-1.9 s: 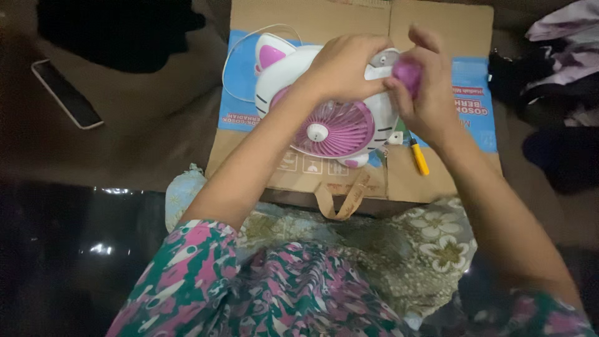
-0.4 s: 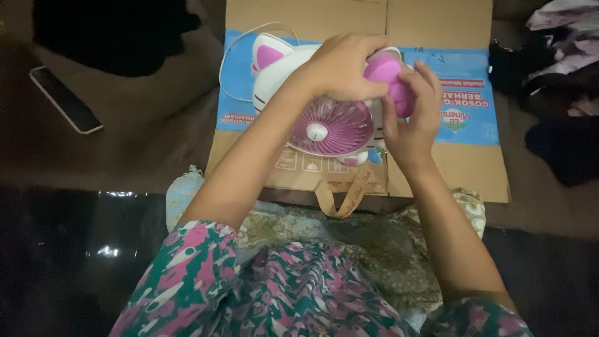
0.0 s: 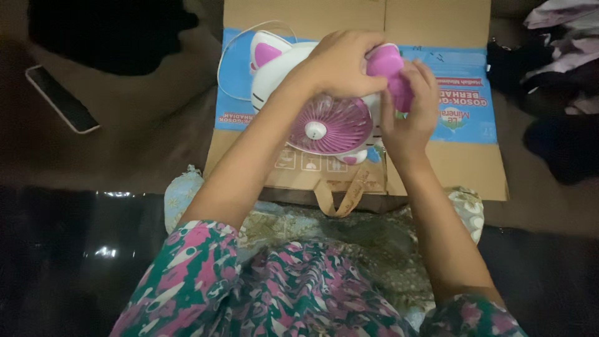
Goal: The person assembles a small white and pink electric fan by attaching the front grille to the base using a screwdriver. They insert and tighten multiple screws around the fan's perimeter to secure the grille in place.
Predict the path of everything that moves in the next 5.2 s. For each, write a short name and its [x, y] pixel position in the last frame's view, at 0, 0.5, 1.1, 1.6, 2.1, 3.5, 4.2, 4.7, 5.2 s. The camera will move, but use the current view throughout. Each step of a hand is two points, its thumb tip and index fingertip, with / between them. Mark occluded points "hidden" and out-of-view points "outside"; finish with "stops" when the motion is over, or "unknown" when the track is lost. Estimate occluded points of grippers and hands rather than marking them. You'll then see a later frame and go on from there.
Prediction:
white and pink cat-shaped fan: [323, 101] [323, 102] [322, 102] [321, 101] [320, 102] [326, 105] [330, 103] [347, 78] [313, 120]
pink plastic bow: [393, 77] [406, 80] [409, 57] [429, 48] [390, 88] [397, 84] [400, 81] [346, 129] [289, 191]
left hand: [381, 85]/[385, 50] [383, 92]/[387, 52] [394, 91]/[389, 54] [385, 109]/[383, 56] [386, 102]/[387, 50] [384, 96]/[388, 53] [315, 102]/[319, 48] [299, 97]/[294, 69] [261, 124]/[261, 113]
right hand: [386, 89]/[404, 70] [412, 99]/[416, 73] [416, 63]/[418, 67] [418, 63]/[419, 59] [391, 109]/[398, 83] [400, 103]/[404, 89] [390, 107]/[402, 82] [358, 133]/[370, 111] [318, 188]/[308, 175]

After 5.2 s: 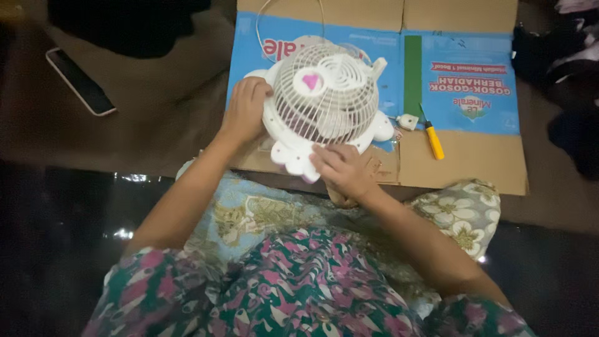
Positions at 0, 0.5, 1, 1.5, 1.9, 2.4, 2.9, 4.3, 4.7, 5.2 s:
white and pink cat-shaped fan: [320, 101] [314, 117] [304, 120] [310, 115] [310, 113] [298, 117] [295, 119] [304, 115] [302, 118] [299, 118]
pink plastic bow: [294, 174] hidden hidden hidden hidden hidden hidden hidden [266, 180] [266, 182]
yellow-handled screwdriver: [433, 139] [433, 139] [433, 139] [433, 139] [433, 139] [433, 139] [433, 139] [433, 139] [367, 167] [321, 176]
left hand: [267, 105]/[268, 93] [253, 121]/[245, 125] [257, 135]/[263, 147] [262, 137]/[268, 151] [264, 137]/[270, 142] [276, 182]/[278, 173] [276, 184]/[279, 177] [284, 180]/[287, 173] stops
right hand: [323, 172]/[313, 158] [303, 182]/[295, 169] [348, 156]/[352, 145] [384, 110]/[384, 106] [389, 107]/[393, 107] [295, 180]/[295, 172] [272, 184]/[267, 177] [418, 135]/[430, 133] [356, 168]/[352, 154] [312, 180]/[301, 165]

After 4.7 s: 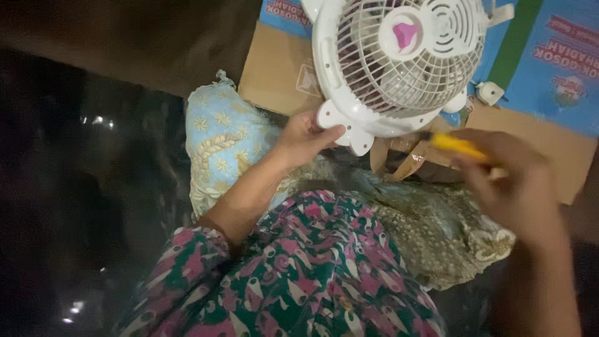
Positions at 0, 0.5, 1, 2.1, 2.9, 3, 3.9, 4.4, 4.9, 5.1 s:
yellow-handled screwdriver: [453, 145] [391, 139] [387, 138] [366, 123] [370, 128] [377, 127] [370, 125] [375, 123] [368, 124] [367, 124]
right hand: [468, 156]/[469, 137] [409, 156]/[403, 132] [407, 154]/[399, 132] [374, 126]/[392, 117] [380, 132]/[398, 128] [378, 120]/[406, 127] [394, 140]/[376, 110] [372, 117]/[392, 110] [384, 144]/[389, 129] [370, 121]/[383, 100]

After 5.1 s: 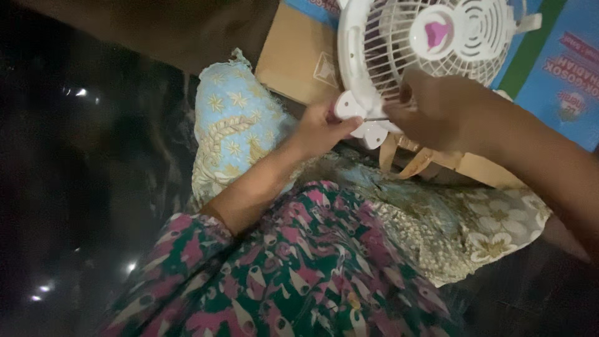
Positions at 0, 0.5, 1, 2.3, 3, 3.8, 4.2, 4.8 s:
yellow-handled screwdriver: [388, 120] [389, 122] [391, 117] [406, 119] [396, 116] [391, 117] [417, 121] [393, 119]
left hand: [358, 120]/[360, 111] [359, 119]/[361, 109] [360, 117]/[364, 108] [361, 117]/[365, 101] stops
right hand: [396, 118]/[411, 97] [415, 144]/[422, 136] [417, 137]/[404, 114] [411, 132]/[419, 107] [399, 107]/[413, 103] [408, 124]/[413, 105] [416, 134]/[423, 102] [406, 130]/[420, 124]

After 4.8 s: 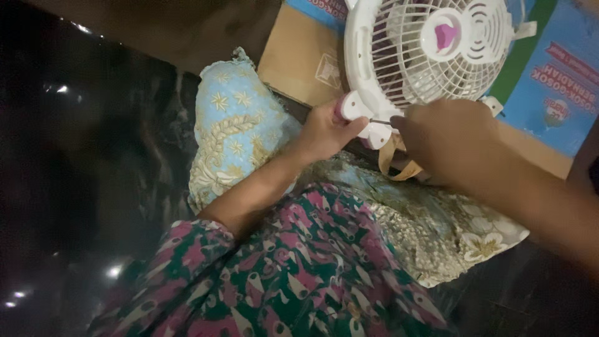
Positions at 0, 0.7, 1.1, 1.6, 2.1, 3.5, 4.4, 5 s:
yellow-handled screwdriver: [392, 124] [393, 122] [399, 123] [397, 119] [389, 124] [405, 126] [409, 125] [395, 127]
right hand: [405, 134]/[418, 129] [424, 151]/[416, 130] [402, 115]/[412, 116] [435, 153]/[415, 113] [399, 131]/[419, 132] [425, 146]/[416, 112] [408, 135]/[412, 110] [404, 132]/[416, 135]

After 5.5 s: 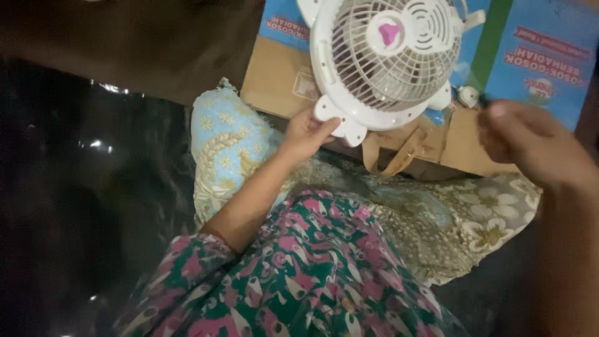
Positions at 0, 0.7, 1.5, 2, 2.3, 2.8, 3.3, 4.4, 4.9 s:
white and pink cat-shaped fan: [386, 54] [383, 53] [381, 49] [387, 49] [384, 47] [391, 51] [384, 44] [382, 58] [406, 44]
yellow-handled screwdriver: [487, 103] [403, 133] [355, 117] [367, 116] [383, 114] [364, 119] [422, 114] [584, 20] hidden
left hand: [336, 122]/[336, 111] [336, 130]/[339, 123] [342, 130]/[344, 119] [346, 132]/[346, 126] [344, 128]/[347, 122] [346, 132]/[346, 127] [339, 128]/[341, 122] [337, 133]/[337, 122] [345, 131]/[348, 110]
right hand: [487, 108]/[490, 138] [403, 146]/[410, 138] [386, 127]/[378, 117] [376, 129]/[390, 127] [392, 131]/[395, 100] [388, 141]/[382, 131] [417, 122]/[425, 132] [569, 24]/[570, 28] unknown

